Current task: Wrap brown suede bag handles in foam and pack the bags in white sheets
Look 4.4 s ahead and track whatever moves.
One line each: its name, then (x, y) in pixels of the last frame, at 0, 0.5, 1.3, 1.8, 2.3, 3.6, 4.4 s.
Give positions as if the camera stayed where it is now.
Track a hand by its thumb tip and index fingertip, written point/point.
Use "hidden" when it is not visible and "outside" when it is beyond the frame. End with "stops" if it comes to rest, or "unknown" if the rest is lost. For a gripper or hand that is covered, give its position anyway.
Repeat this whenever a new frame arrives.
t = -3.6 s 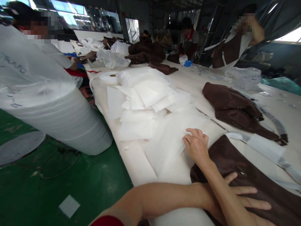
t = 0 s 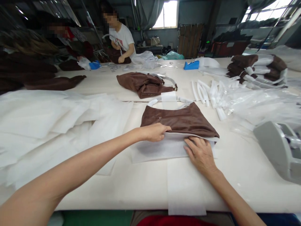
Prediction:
brown suede handbag: (178, 124) (176, 123) (170, 127) (170, 127) (170, 127) (173, 126) (177, 129)
large white foam sheet: (172, 149) (192, 148) (197, 150) (197, 150) (197, 150) (185, 150) (185, 156)
white foam tube: hidden hidden hidden (193, 86) (194, 71) (192, 143) hidden
left hand: (161, 137)/(169, 135) (164, 139)/(171, 136) (161, 146)/(174, 142) unknown
right hand: (187, 146)/(185, 140) (165, 159)/(160, 150) (227, 123)/(223, 126) (190, 95)/(193, 92) (200, 92)/(201, 92) (211, 147)/(204, 141) (201, 147)/(186, 144)

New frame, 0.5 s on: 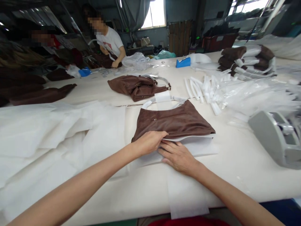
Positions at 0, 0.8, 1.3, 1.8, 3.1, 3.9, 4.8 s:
brown suede handbag: (172, 124) (166, 128) (166, 128) (166, 128) (168, 127) (172, 130) (171, 134)
large white foam sheet: (188, 148) (194, 149) (194, 149) (194, 149) (182, 150) (183, 156) (183, 156)
white foam tube: hidden hidden (185, 84) (184, 70) (188, 142) hidden hidden
left hand: (160, 141)/(167, 138) (158, 149)/(170, 143) unknown
right hand: (163, 162)/(157, 153) (221, 119)/(218, 122) (184, 94)/(186, 90) (192, 90)/(193, 90) (208, 144)/(200, 139) (198, 145)/(183, 144) (172, 103)/(171, 104)

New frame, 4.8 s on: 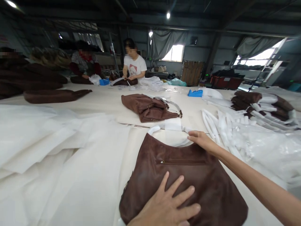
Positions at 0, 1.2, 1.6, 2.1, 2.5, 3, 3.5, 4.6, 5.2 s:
long white foam strip: (173, 126) (180, 168) (177, 166) (174, 156) (166, 140) (173, 128) stops
left hand: (187, 225)/(199, 211) outside/(197, 209) (167, 176)/(157, 155) (163, 169)/(163, 159) (167, 173)/(156, 152) (167, 176)/(159, 154) (168, 177)/(160, 155) (170, 192)/(182, 181) (182, 145)/(182, 143)
right hand: (188, 137)/(186, 137) (195, 181)/(183, 173) (192, 178)/(181, 173) (189, 149)/(186, 151) (181, 146)/(176, 140) (187, 143)/(185, 141) (182, 138)/(182, 137) (179, 137)/(182, 138) (184, 139)/(184, 140)

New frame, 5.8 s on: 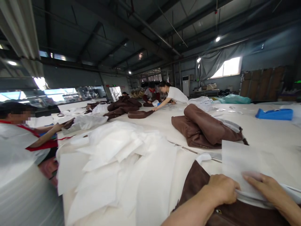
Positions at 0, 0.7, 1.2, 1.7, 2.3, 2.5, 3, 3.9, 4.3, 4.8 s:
brown suede handbag: (233, 212) (228, 206) outside outside stops
long white foam strip: (241, 163) (248, 193) outside outside outside outside outside outside outside hidden
left hand: (238, 197)/(240, 191) (235, 195)/(233, 186) (267, 225)/(270, 220) (254, 217)/(255, 206) outside outside outside outside outside outside
right hand: (244, 176)/(243, 176) (257, 204)/(242, 180) outside outside outside unknown

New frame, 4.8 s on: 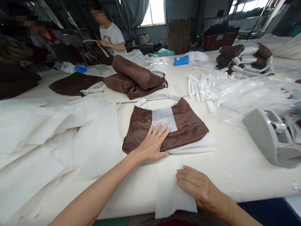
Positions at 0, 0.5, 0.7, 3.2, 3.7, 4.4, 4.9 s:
long white foam strip: (174, 188) (167, 140) (169, 137) (166, 126) stops
left hand: (169, 156)/(170, 130) (163, 158)/(170, 132) (161, 154)/(170, 134) (167, 135)/(167, 123) unknown
right hand: (189, 189)/(177, 185) (170, 128)/(171, 134) (169, 125)/(171, 131) (211, 140)/(207, 132) outside outside outside

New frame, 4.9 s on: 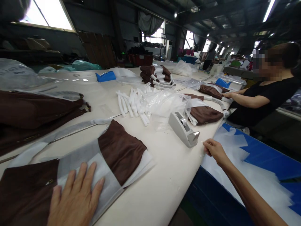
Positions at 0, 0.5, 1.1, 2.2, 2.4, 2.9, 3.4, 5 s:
piece of clear tape: (204, 151) (135, 209) (75, 170) (70, 198) (69, 203) (84, 169) (87, 171) hidden
left hand: (96, 186)/(92, 166) (101, 186)/(94, 170) (103, 186)/(95, 172) (104, 185)/(96, 172) (104, 185)/(96, 172) (101, 187)/(90, 171) (103, 187)/(97, 170) unknown
right hand: (202, 143)/(207, 148) (137, 209)/(147, 211) (88, 165)/(88, 166) unknown

